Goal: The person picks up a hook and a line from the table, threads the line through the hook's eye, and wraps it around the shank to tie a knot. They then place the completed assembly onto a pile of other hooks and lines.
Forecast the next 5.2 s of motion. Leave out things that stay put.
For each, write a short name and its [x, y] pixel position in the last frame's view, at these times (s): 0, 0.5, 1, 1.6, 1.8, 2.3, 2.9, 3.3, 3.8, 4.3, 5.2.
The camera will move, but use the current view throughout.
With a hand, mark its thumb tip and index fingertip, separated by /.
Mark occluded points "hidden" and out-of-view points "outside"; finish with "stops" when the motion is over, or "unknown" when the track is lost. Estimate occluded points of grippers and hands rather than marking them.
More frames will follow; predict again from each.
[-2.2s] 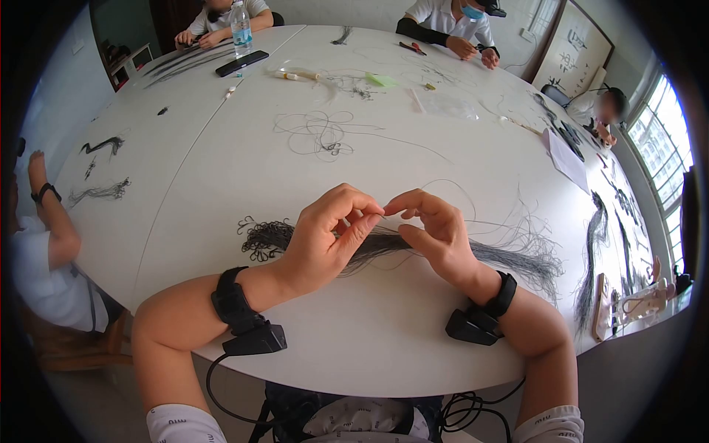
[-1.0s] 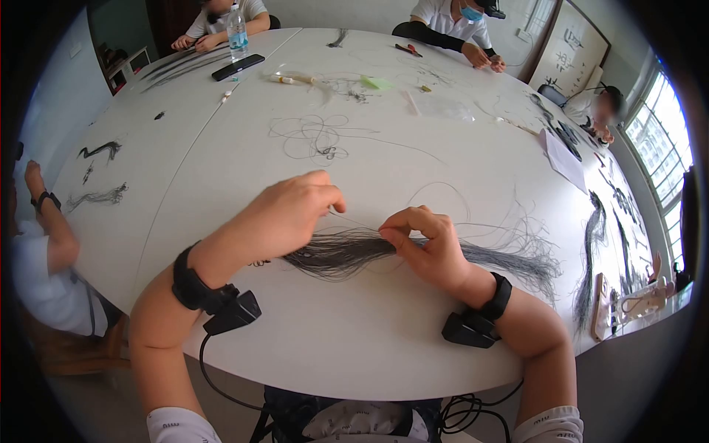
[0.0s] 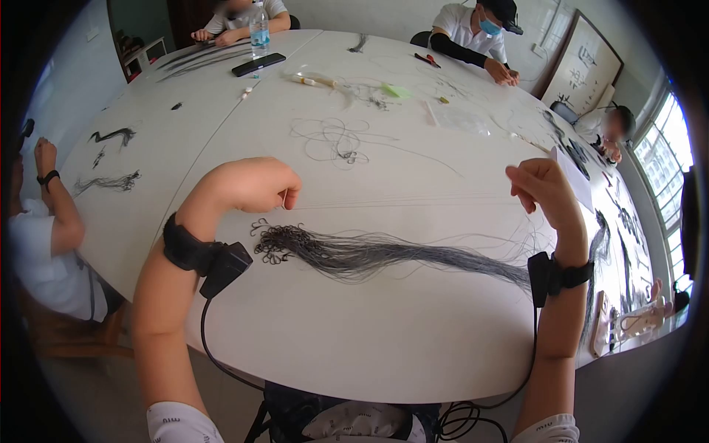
fishing hook with thin line: [285, 204] [294, 212] [338, 156] [355, 159] hidden hidden hidden hidden hidden hidden hidden
fishing hook with thin line: hidden hidden hidden hidden hidden hidden hidden [349, 157] [350, 165] [401, 248] [404, 234]
left hand: [273, 202]/[281, 203] [284, 209]/[290, 212] [331, 165]/[326, 161] [350, 156]/[348, 153] [347, 155]/[345, 153] [345, 156]/[341, 153] [337, 157]/[336, 157] [337, 165]/[333, 160] [349, 170]/[343, 169] [396, 254]/[393, 254] [406, 235]/[401, 236]
right hand: [511, 167]/[524, 198] [513, 205]/[529, 211] [428, 222]/[449, 231] [438, 196]/[441, 198] [441, 207]/[438, 202] [436, 222]/[431, 211] [439, 205]/[430, 204] [435, 205]/[430, 206] [432, 205]/[428, 204] [413, 245]/[406, 226] [412, 236]/[409, 227]

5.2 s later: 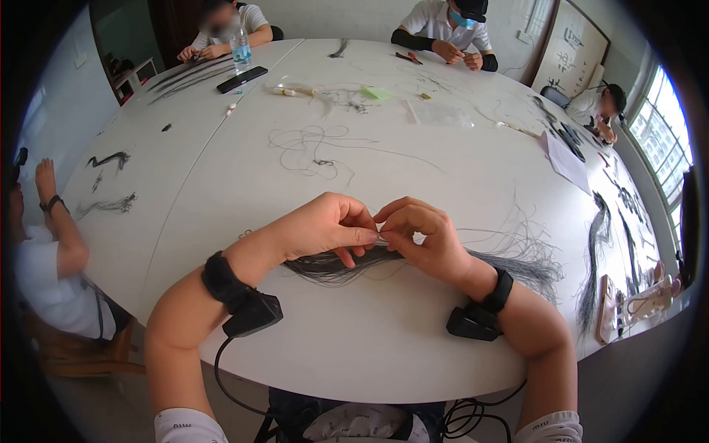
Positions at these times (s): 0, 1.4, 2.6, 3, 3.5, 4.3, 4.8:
fishing hook with thin line: [379, 235] [333, 179] [319, 196] [331, 238] [323, 243] [362, 228] [371, 220]
bundle of black lines with hooks: [390, 253] [390, 253] [390, 253] [390, 251] [392, 265] [380, 264] [380, 264]
left hand: [379, 235]/[377, 236] [323, 179]/[321, 183] [317, 196]/[314, 200] [328, 239]/[323, 242] [318, 244]/[313, 249] [356, 232]/[356, 231] [362, 226]/[356, 224]
right hand: [388, 236]/[383, 227] [517, 131]/[513, 126] [457, 269]/[452, 216] [490, 265]/[484, 260] [530, 262]/[524, 263] [376, 234]/[368, 206] [383, 222]/[383, 224]

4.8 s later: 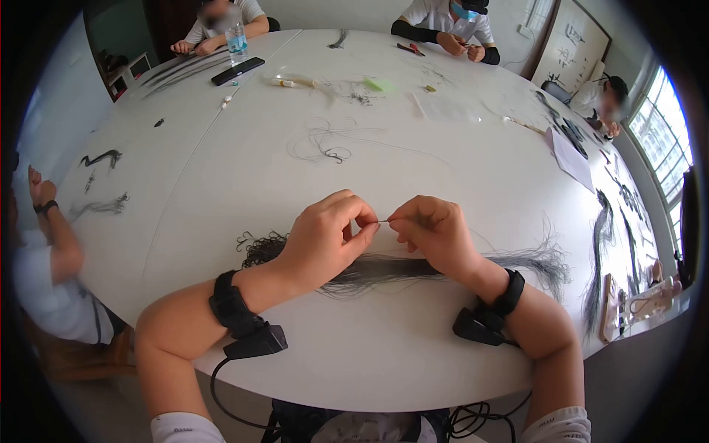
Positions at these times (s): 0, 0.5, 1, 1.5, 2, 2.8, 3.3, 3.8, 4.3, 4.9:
fishing hook with thin line: [382, 221] [384, 229] [382, 236] [382, 244] [381, 240] [384, 236] [379, 240] [378, 248] [375, 240] [379, 239]
left hand: [373, 229]/[366, 227] [375, 237]/[368, 239] [376, 239]/[371, 239] [377, 248]/[370, 247] [375, 246]/[369, 246] [375, 242]/[372, 244] [375, 247]/[368, 246] [374, 257]/[366, 255] [371, 236]/[370, 246] [376, 244]/[370, 245]
right hand: [395, 224]/[395, 225] [397, 227]/[399, 231] [392, 239]/[389, 229] [391, 245]/[390, 242] [391, 245]/[389, 240] [394, 238]/[394, 238] [388, 245]/[389, 245] [385, 253]/[385, 252] [390, 244]/[389, 248] [392, 241]/[392, 247]

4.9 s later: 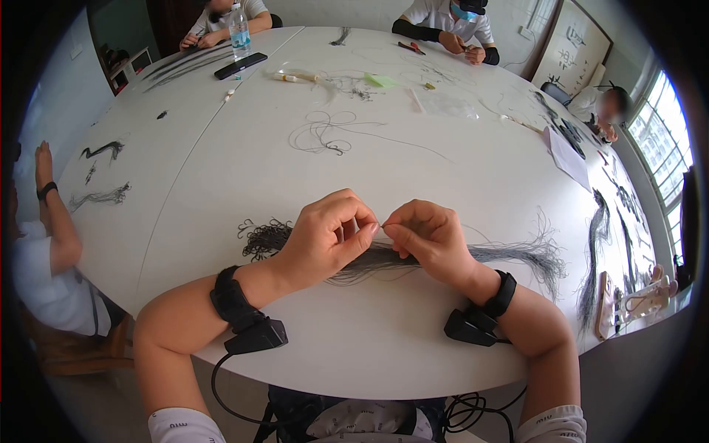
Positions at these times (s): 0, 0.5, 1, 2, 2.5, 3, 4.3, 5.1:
right hand: [390, 227]/[390, 234] [388, 228]/[390, 233] [388, 228]/[390, 235] [395, 228]/[398, 233] [399, 223]/[397, 219] [393, 228]/[393, 231] [421, 199]/[418, 225] [429, 193]/[425, 217]

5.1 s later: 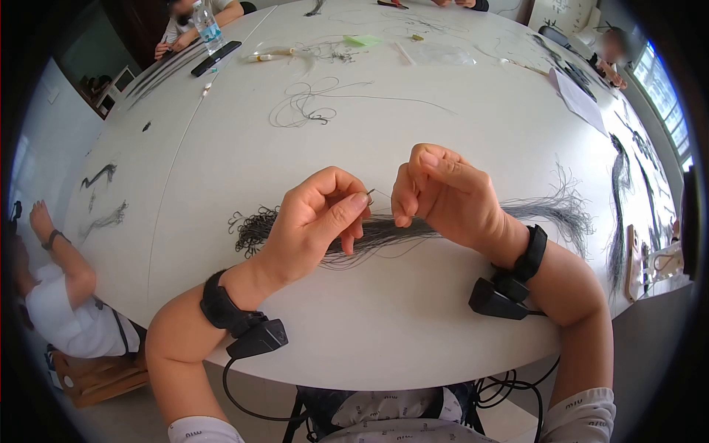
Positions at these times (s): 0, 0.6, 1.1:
left hand: [363, 201]/[365, 208] [358, 194]/[369, 211] [353, 188]/[362, 209]
right hand: [422, 150]/[422, 180] [385, 218]/[381, 214] [384, 227]/[384, 226]

